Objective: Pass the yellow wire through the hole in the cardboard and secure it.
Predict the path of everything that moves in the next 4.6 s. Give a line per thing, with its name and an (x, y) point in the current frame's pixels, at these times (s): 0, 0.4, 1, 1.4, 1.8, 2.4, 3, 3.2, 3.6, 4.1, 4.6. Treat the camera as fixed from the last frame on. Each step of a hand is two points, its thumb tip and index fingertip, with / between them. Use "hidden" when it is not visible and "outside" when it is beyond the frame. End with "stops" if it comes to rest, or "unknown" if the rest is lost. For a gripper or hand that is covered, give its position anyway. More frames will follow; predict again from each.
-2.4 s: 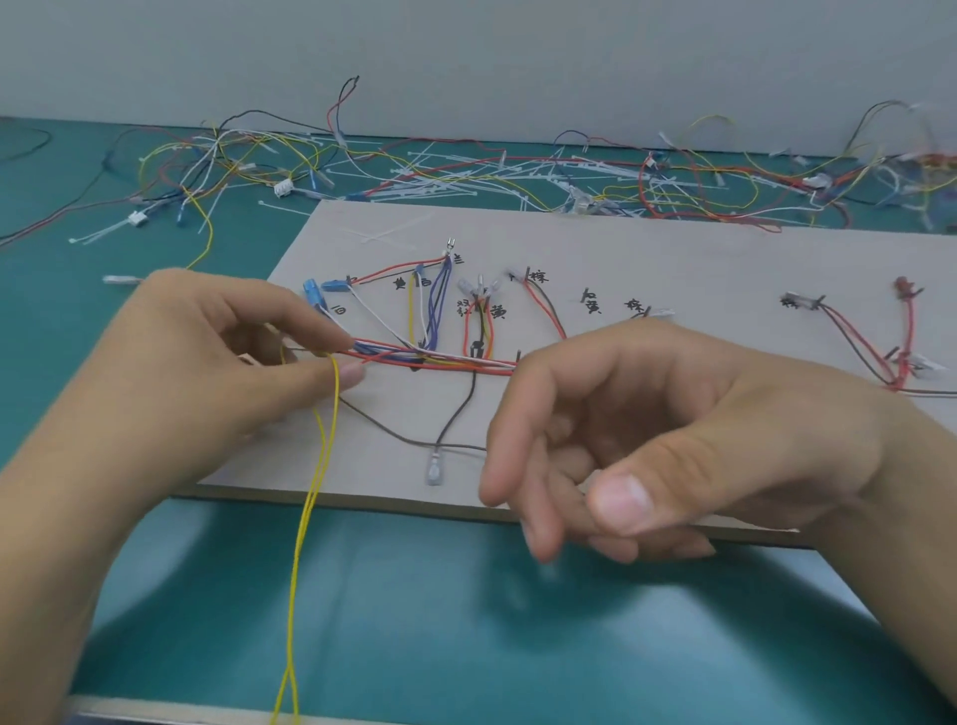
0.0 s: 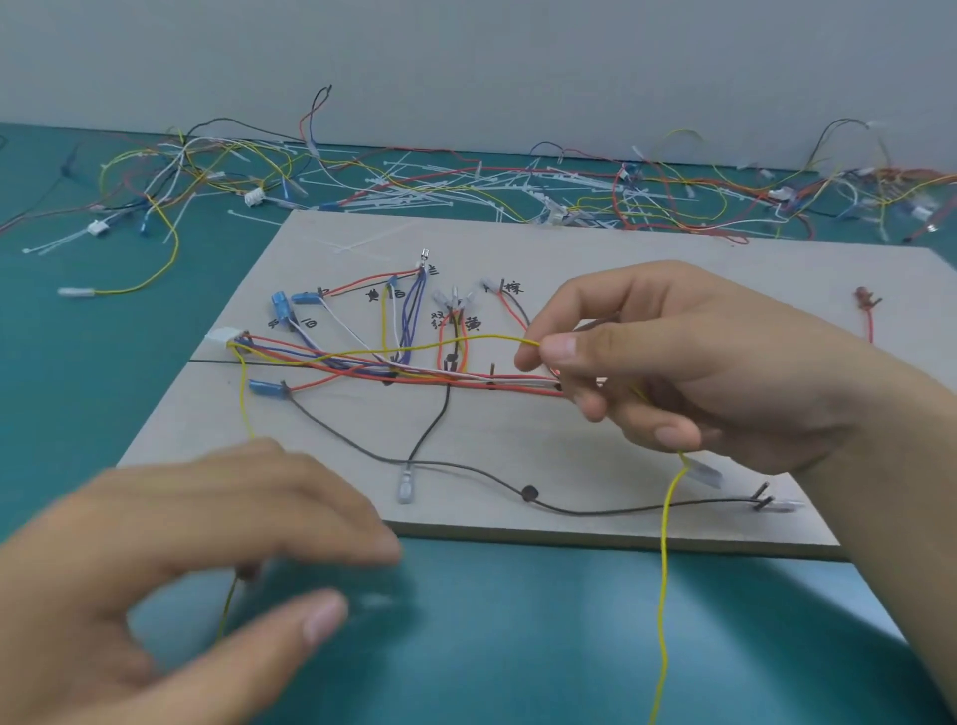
long yellow wire: (526, 342) (532, 378) (520, 411) (521, 408) (523, 409) (549, 395) (548, 383) (561, 385) (590, 370) (595, 366) (621, 321)
right hand: (555, 358)/(536, 379) (554, 384)/(554, 411) (541, 412)/(546, 426) (537, 406)/(538, 421) (531, 404)/(540, 419) (563, 389)/(576, 400) (568, 385)/(594, 388) (587, 384)/(595, 389) (607, 358)/(611, 359) (602, 353)/(626, 358) (628, 312)/(633, 319)

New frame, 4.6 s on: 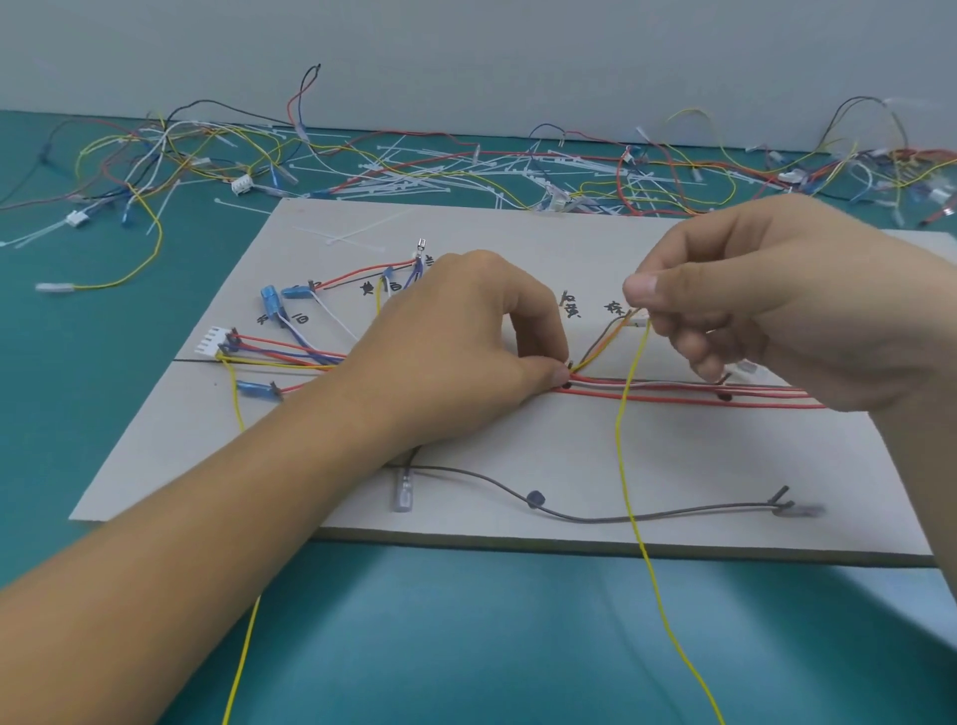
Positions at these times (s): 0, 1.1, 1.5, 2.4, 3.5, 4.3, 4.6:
long yellow wire: (631, 315) (564, 289) (559, 290) (561, 281) (553, 301) (544, 375) (563, 399)
left hand: (563, 368)/(557, 367) (565, 378)/(575, 319) (575, 372)/(554, 307) (575, 371)/(535, 279) (518, 367)/(548, 332) (538, 377)/(557, 371) (570, 403)/(577, 391)
right hand: (640, 307)/(644, 314) (583, 272)/(595, 282) (565, 281)/(583, 287) (600, 270)/(595, 284) (572, 281)/(572, 287) (592, 286)/(552, 265) (593, 291)/(553, 266)

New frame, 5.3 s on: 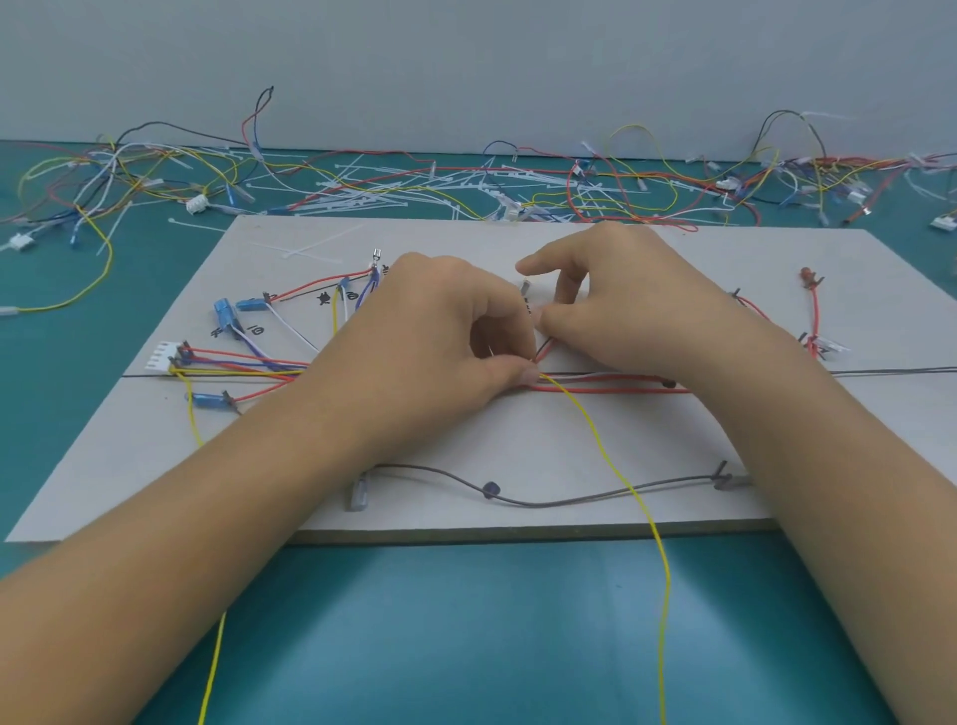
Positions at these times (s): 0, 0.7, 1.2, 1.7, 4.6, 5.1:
right hand: (545, 303)/(511, 259) (545, 338)/(575, 359) (554, 362)/(575, 351) (580, 372)/(572, 373) unknown

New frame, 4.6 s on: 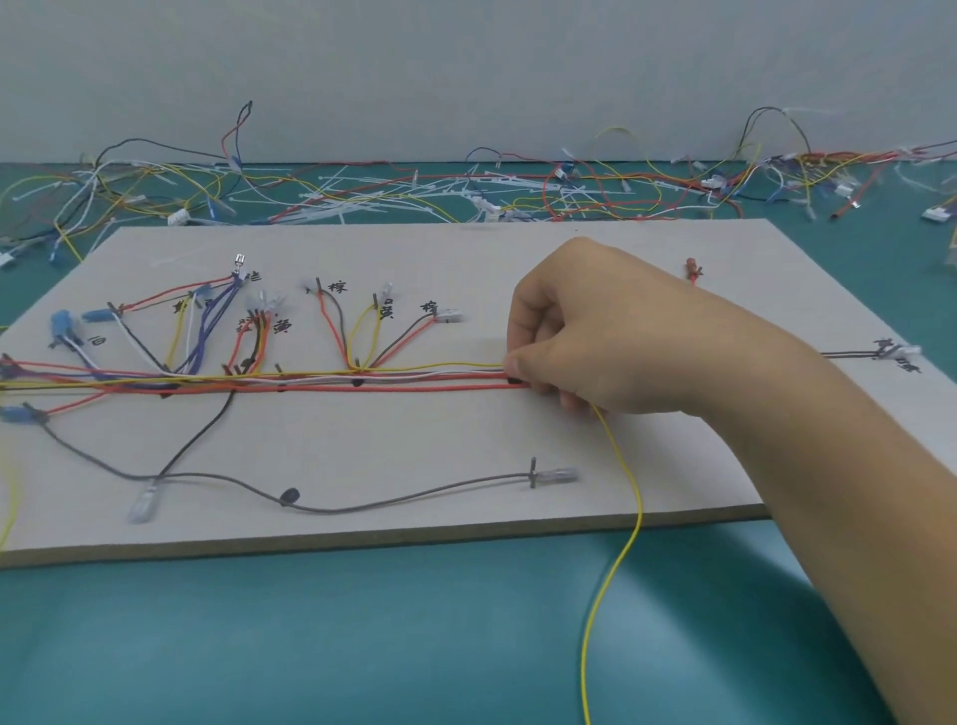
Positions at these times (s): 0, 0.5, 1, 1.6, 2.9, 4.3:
long yellow wire: hidden hidden hidden (554, 357) (581, 361) (459, 367)

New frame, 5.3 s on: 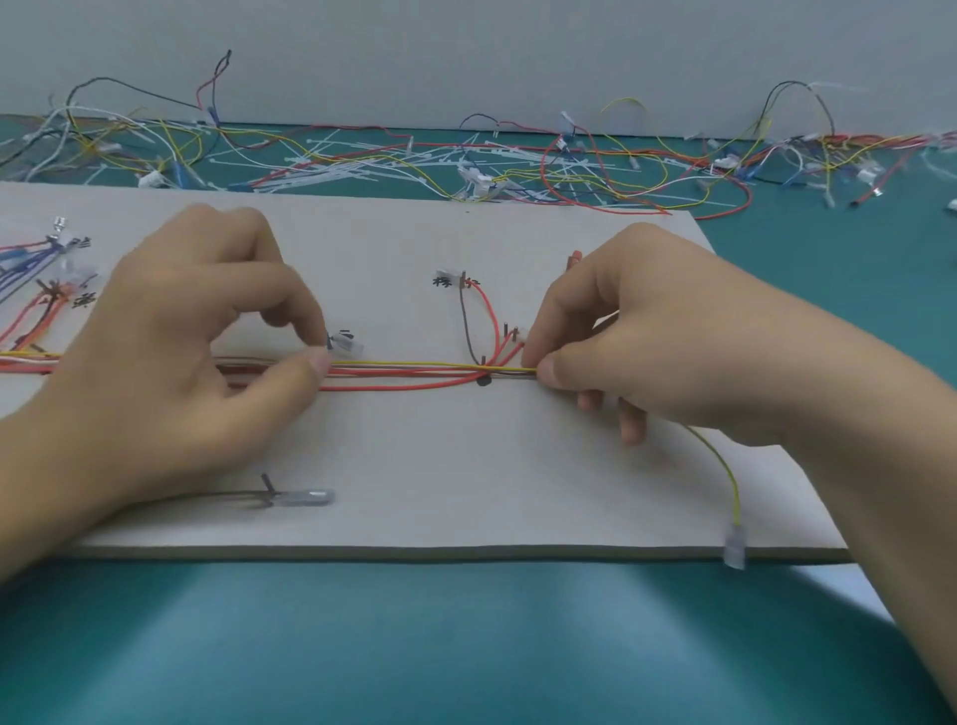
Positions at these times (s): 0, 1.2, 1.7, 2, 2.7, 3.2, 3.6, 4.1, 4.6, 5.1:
long yellow wire: (419, 365) (523, 368) (517, 362) (491, 357) (523, 361) (523, 365) (528, 365) (529, 366) (494, 368) (432, 368)
left hand: (320, 344)/(323, 346) (496, 359)/(489, 355) (472, 354)/(481, 346) (420, 360)/(429, 347) (425, 361)/(451, 373) (437, 353)/(450, 367) (432, 354)/(450, 363) (431, 357)/(455, 362) (443, 353)/(436, 331) (408, 361)/(413, 353)
right hand: (559, 361)/(537, 372) (575, 360)/(583, 353) (583, 339)/(573, 354) (587, 326)/(601, 341) (656, 344)/(654, 350) (670, 352)/(637, 344) (673, 353)/(634, 337) (684, 351)/(651, 356) (710, 306)/(632, 315) (446, 361)/(413, 328)

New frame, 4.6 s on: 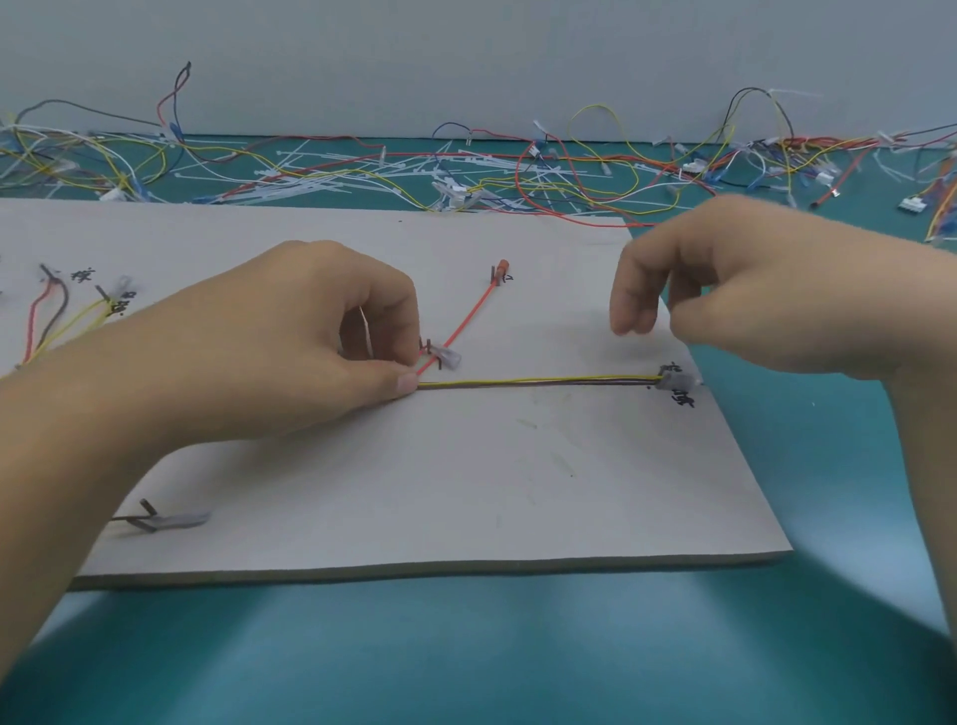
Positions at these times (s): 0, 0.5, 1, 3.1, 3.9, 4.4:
long yellow wire: (478, 383) (416, 385) (464, 370) (432, 387) (186, 505) (312, 517)
left hand: (427, 372)/(419, 350) (392, 380)/(396, 373) (428, 361)/(429, 365) (7, 479)/(14, 380) (68, 492)/(116, 496) (281, 531)/(250, 471)
right hand: (685, 315)/(611, 327) (431, 380)/(396, 347) (455, 324)/(452, 328) (613, 372)/(613, 366) (559, 320)/(566, 338) (517, 339)/(512, 359)

